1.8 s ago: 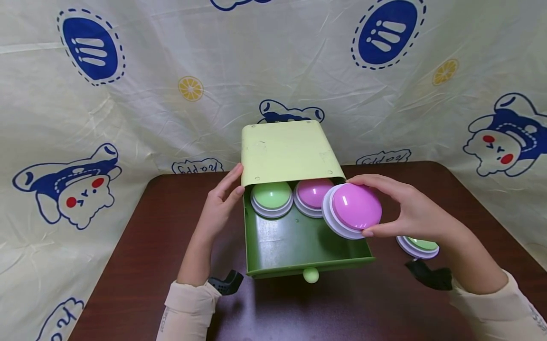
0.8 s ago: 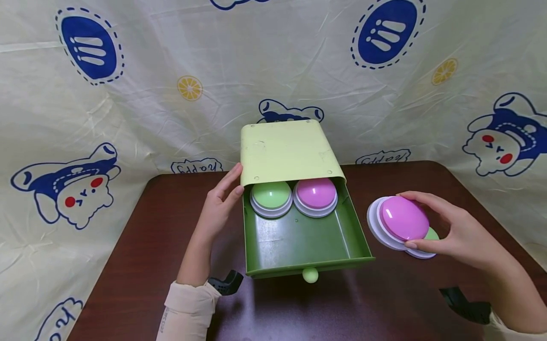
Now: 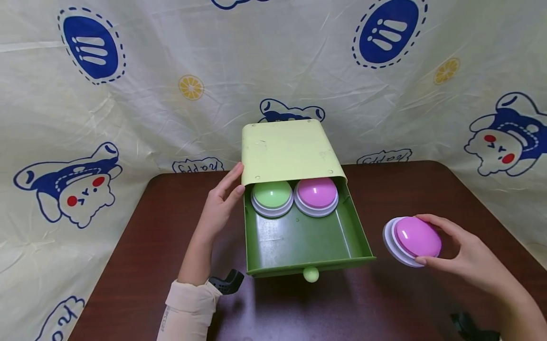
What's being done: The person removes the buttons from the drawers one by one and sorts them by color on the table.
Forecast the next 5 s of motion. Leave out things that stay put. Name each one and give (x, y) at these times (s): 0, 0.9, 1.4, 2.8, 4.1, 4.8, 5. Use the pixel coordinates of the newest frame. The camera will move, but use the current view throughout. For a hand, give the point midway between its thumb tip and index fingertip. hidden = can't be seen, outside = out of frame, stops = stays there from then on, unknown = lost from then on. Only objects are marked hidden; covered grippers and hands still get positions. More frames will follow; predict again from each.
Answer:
pink button with white base: (413, 241) (423, 264) (429, 273) (437, 279) stops
right hand: (422, 236) (435, 257) (442, 265) (448, 272) (453, 250) (446, 236) (437, 232)

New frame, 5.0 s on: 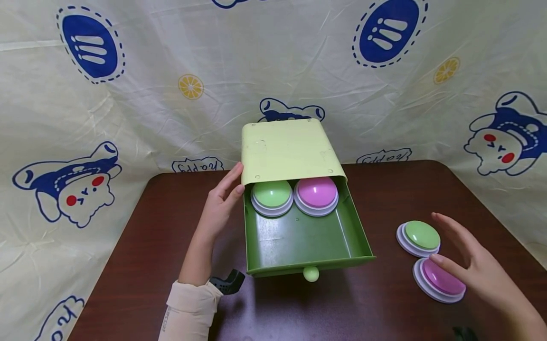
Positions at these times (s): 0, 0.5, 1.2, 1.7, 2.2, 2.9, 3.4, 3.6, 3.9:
right hand: (437, 232) (412, 226) (379, 213) (356, 207) (336, 201) (330, 203) stops

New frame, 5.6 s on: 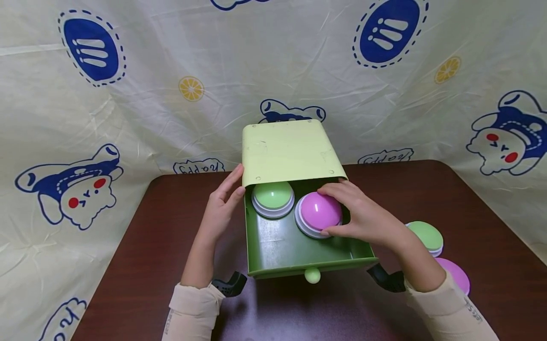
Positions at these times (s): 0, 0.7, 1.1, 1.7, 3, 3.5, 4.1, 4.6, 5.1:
pink button with white base: (319, 215) (325, 209) (333, 207) (358, 205) (403, 215) (418, 225) (441, 242) (457, 252) (473, 261)
right hand: (328, 213) (337, 210) (345, 207) (370, 205) (414, 213) (425, 221) (449, 232) (464, 244) (482, 250)

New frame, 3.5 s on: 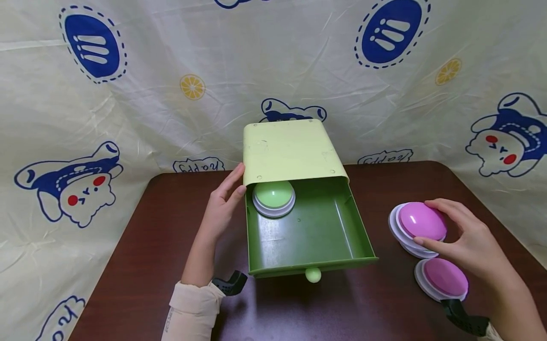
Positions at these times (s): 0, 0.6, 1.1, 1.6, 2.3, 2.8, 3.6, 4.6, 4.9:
pink button with white base: (418, 225) (441, 243) (456, 252) (470, 260) (484, 265) (483, 272) stops
right hand: (425, 221) (449, 233) (464, 245) (480, 251) (497, 256) (497, 262) (495, 267) (501, 256) (505, 250)

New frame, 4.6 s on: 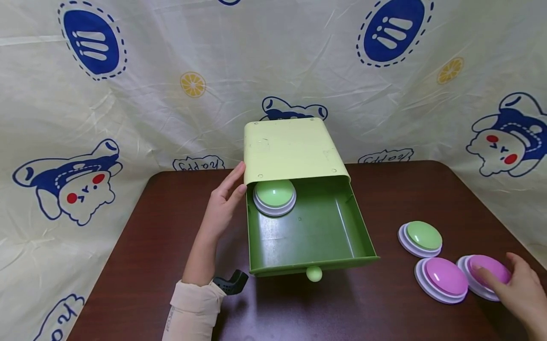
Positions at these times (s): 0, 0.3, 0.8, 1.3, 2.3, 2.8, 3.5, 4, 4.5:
right hand: (501, 256) (505, 250) (499, 240) (479, 227) (424, 208) (397, 206) (362, 201) (339, 200) (320, 201)

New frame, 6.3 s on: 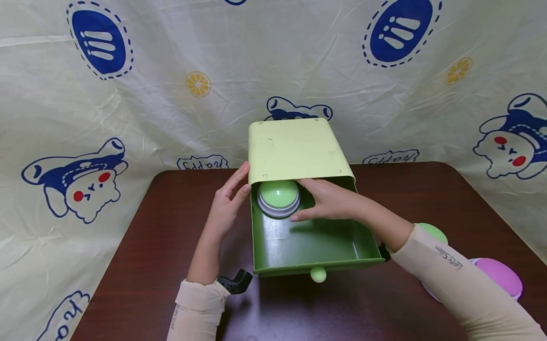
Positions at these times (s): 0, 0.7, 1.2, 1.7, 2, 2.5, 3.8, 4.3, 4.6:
green button with white base: (279, 198) (283, 213) (283, 219) (286, 223) (288, 222) (296, 222) (332, 216) (355, 213) (366, 213)
right hand: (297, 193) (298, 209) (296, 215) (297, 220) (299, 219) (306, 219) (344, 215) (368, 214) (379, 214)

